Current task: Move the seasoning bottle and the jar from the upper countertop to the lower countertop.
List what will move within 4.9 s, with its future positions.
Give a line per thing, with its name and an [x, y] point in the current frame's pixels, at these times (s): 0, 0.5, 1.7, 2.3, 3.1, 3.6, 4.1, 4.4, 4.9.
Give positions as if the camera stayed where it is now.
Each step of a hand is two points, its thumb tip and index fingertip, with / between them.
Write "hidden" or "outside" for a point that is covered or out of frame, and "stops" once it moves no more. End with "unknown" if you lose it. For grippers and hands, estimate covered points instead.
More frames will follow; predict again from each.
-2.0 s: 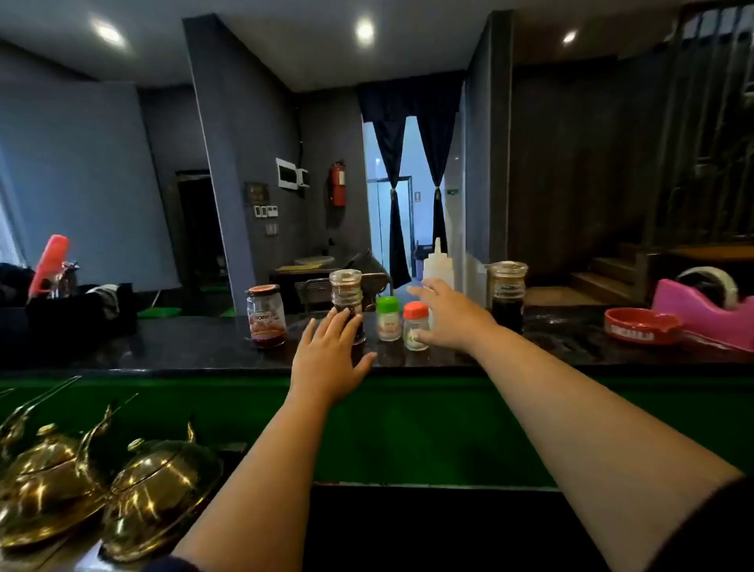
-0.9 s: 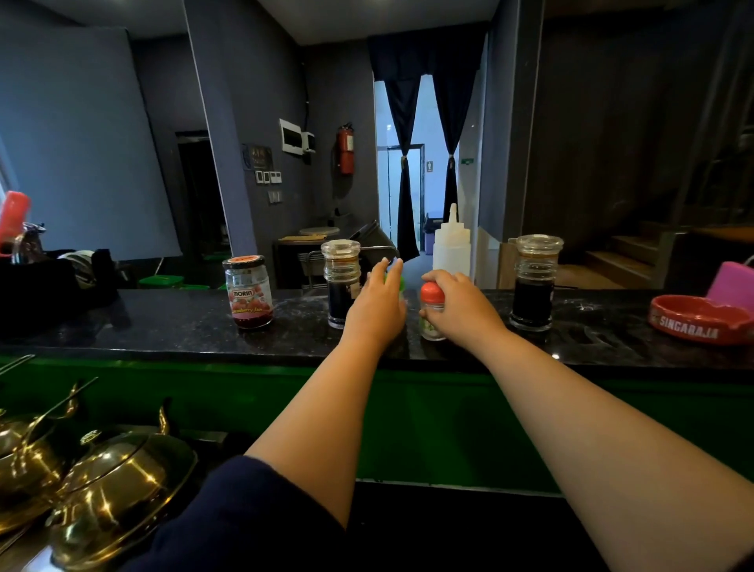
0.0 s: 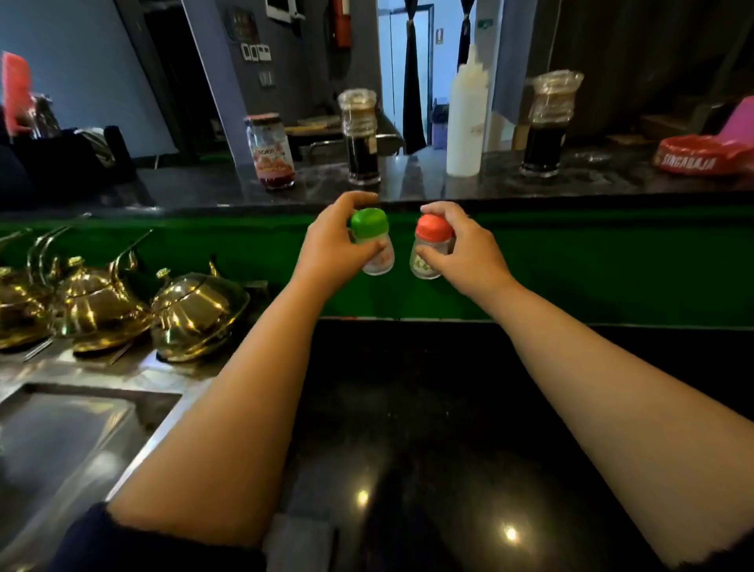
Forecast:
small shaker with green cap: [372, 241] [348, 426] hidden hidden [348, 452] stops
small shaker with red cap: [431, 245] [395, 425] hidden hidden [396, 445] stops
glass jam jar with orange-labelled lid: [271, 151] [271, 151] [271, 151] [274, 144] [288, 302] [320, 397] [316, 399] [322, 405] [322, 405]
glass cruet of dark sauce: [360, 137] [360, 137] [360, 137] [364, 139] [353, 298] [374, 387] stops
left hand: [383, 244]/[375, 202] [356, 440]/[349, 403] [277, 189]/[241, 115] [288, 162]/[256, 109] [312, 330]/[273, 269] [336, 424]/[311, 374] [329, 401]/[315, 371] [372, 344]/[372, 321] [469, 174]/[474, 145]
right hand: [417, 250]/[422, 212] [386, 444]/[389, 408] [337, 159]/[373, 85] [347, 141]/[374, 120] [335, 312]/[361, 278] [367, 411]/[379, 363] [389, 403]/[389, 355] [448, 354]/[437, 309] [567, 176]/[568, 119]

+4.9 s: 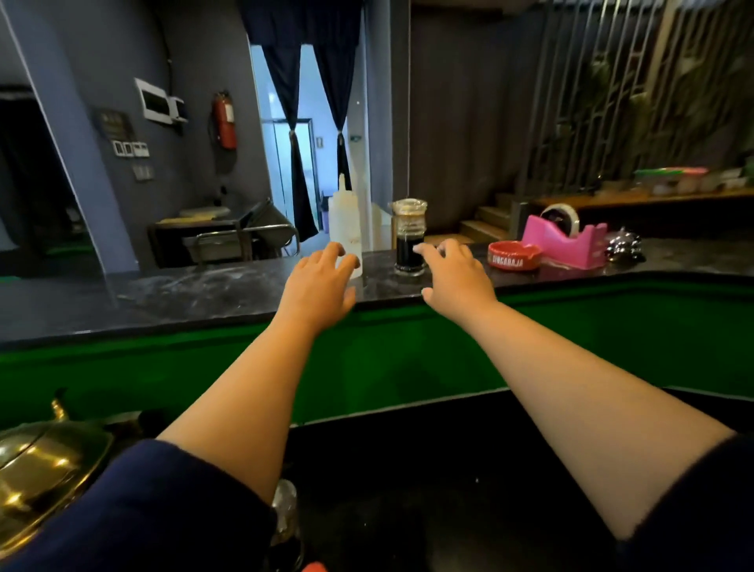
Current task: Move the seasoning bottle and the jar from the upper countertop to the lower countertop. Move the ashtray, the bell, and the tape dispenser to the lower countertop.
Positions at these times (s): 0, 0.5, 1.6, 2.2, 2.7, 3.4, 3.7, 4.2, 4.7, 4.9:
white plastic squeeze bottle: [345, 230] [346, 237] [356, 397] [351, 496] [352, 502] hidden hidden hidden hidden hidden
glass cruet of dark sauce: [409, 237] [408, 239] [413, 401] [401, 509] [408, 521] stops
red round ashtray: [515, 255] [515, 255] [515, 255] [515, 255] [515, 255] [515, 255] [515, 255] [518, 255] [522, 255] [535, 254]
left hand: [350, 288]/[351, 263] [359, 241]/[331, 189] [375, 417]/[330, 348] [366, 519]/[334, 484] [362, 507]/[321, 451] [487, 313]/[479, 287] [520, 267]/[497, 253] [532, 265]/[490, 238] [549, 262]/[494, 235] [562, 258]/[504, 234]
right hand: [427, 286]/[420, 243] [395, 245]/[415, 197] [395, 419]/[429, 350] [387, 543]/[405, 491] [411, 546]/[423, 473] [548, 325]/[540, 297] [551, 274]/[551, 256] [553, 272]/[545, 269] [572, 272]/[553, 268] [618, 263]/[611, 257]

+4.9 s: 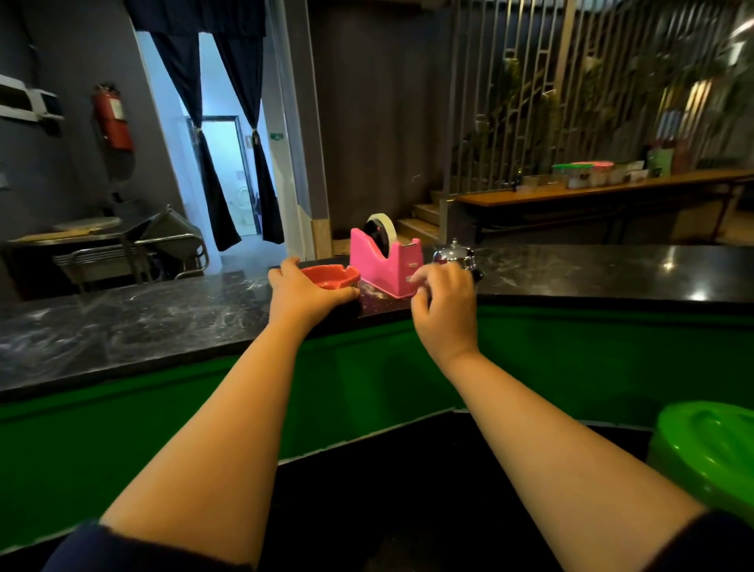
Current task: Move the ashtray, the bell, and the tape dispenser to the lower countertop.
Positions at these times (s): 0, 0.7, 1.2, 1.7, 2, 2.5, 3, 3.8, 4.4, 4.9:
red round ashtray: [331, 281] [339, 282] [334, 279] [279, 467] outside outside stops
chrome service bell: [456, 259] [446, 258] [453, 264] [404, 442] outside outside outside stops
pink tape dispenser: [386, 259] [386, 259] [386, 259] [386, 259] [386, 259] [386, 259] [386, 259] [377, 254] [367, 264] [241, 425]
left hand: [358, 286]/[296, 255] [371, 290]/[308, 256] [367, 287]/[295, 252] [319, 506]/[220, 434] outside outside outside [351, 306]/[332, 288] [342, 322]/[312, 288] [225, 417]/[172, 357]
right hand: [423, 290]/[416, 281] [427, 270]/[460, 241] [435, 274]/[461, 243] [379, 468]/[416, 406] outside/[361, 567] outside outside [377, 279]/[401, 233] [381, 285]/[390, 254] [250, 501]/[263, 445]

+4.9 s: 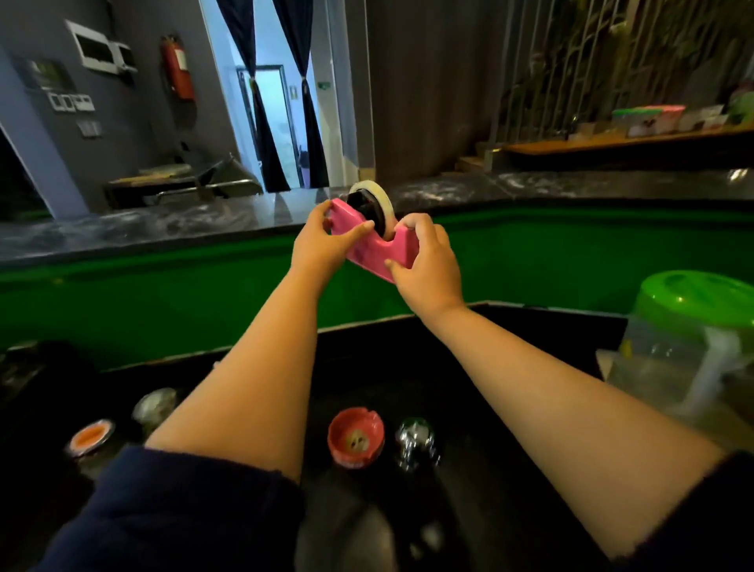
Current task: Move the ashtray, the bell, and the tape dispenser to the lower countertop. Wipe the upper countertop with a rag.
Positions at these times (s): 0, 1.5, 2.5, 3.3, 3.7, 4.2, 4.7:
pink tape dispenser: [372, 238] [268, 525] [260, 542] hidden hidden hidden hidden
grey rag with yellow trim: outside outside outside [68, 473] outside [9, 265] [51, 256]
left hand: [374, 220]/[332, 201] [221, 561]/[209, 519] outside outside outside outside outside
right hand: [386, 263]/[396, 231] [258, 548]/[236, 520] outside [8, 498]/outside outside outside outside

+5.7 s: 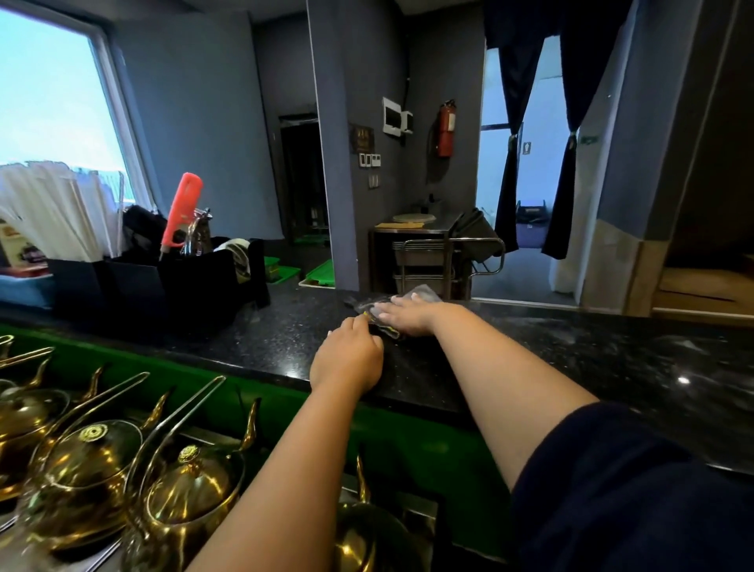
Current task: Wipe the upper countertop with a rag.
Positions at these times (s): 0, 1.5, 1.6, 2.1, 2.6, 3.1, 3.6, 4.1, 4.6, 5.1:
grey rag with yellow trim: [398, 309] [545, 340] [523, 344] [564, 360] [585, 362] [582, 392] [510, 335] [552, 324] [540, 322] [642, 357]
left hand: [369, 331]/[364, 314] [444, 330]/[444, 327] [444, 329]/[441, 328] [457, 342]/[454, 339] [467, 352]/[452, 337] [617, 371]/[607, 342] [564, 329]/[538, 311] [613, 327]/[591, 308] [611, 320]/[576, 297] [688, 363]/[683, 342]
right hand: [378, 316]/[377, 307] [529, 341]/[521, 326] [497, 346]/[490, 332] [545, 363]/[525, 343] [579, 364]/[547, 343] [689, 364]/[656, 352] [728, 369]/[698, 364] [725, 370]/[695, 355] outside outside

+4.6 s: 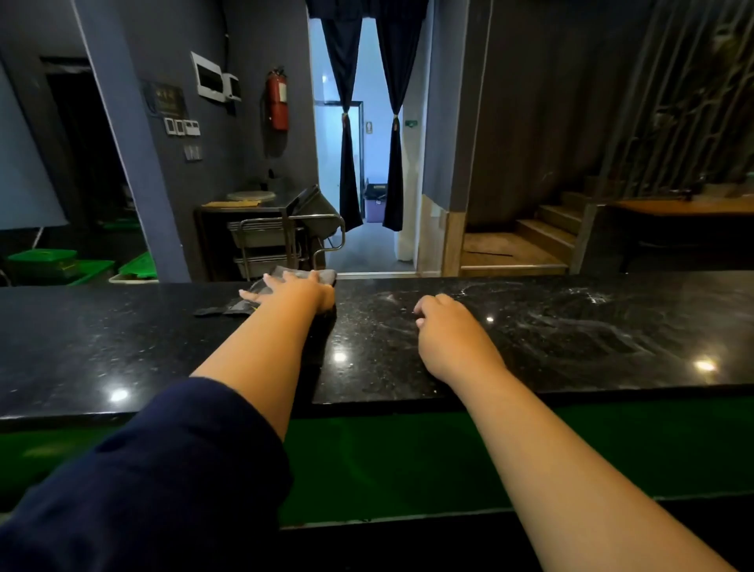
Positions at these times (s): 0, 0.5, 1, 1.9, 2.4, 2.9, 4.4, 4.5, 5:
grey rag with yellow trim: [278, 295] [349, 315] [335, 314] [290, 372] [373, 348] [397, 335] [492, 333] [471, 327] [436, 294]
left hand: [334, 285]/[315, 267] [374, 314]/[381, 297] [381, 311]/[375, 295] [328, 361]/[323, 333] [418, 332]/[408, 312] [317, 335]/[319, 321] [414, 337]/[396, 316] [410, 326]/[391, 312] [411, 310]/[385, 284]
right hand: [422, 316]/[415, 308] [438, 329]/[415, 310] [464, 333]/[425, 304] [465, 356]/[431, 321] [453, 346]/[437, 308] [373, 331]/[372, 311] [466, 351]/[443, 328] [446, 345]/[422, 326] [417, 301]/[402, 287]

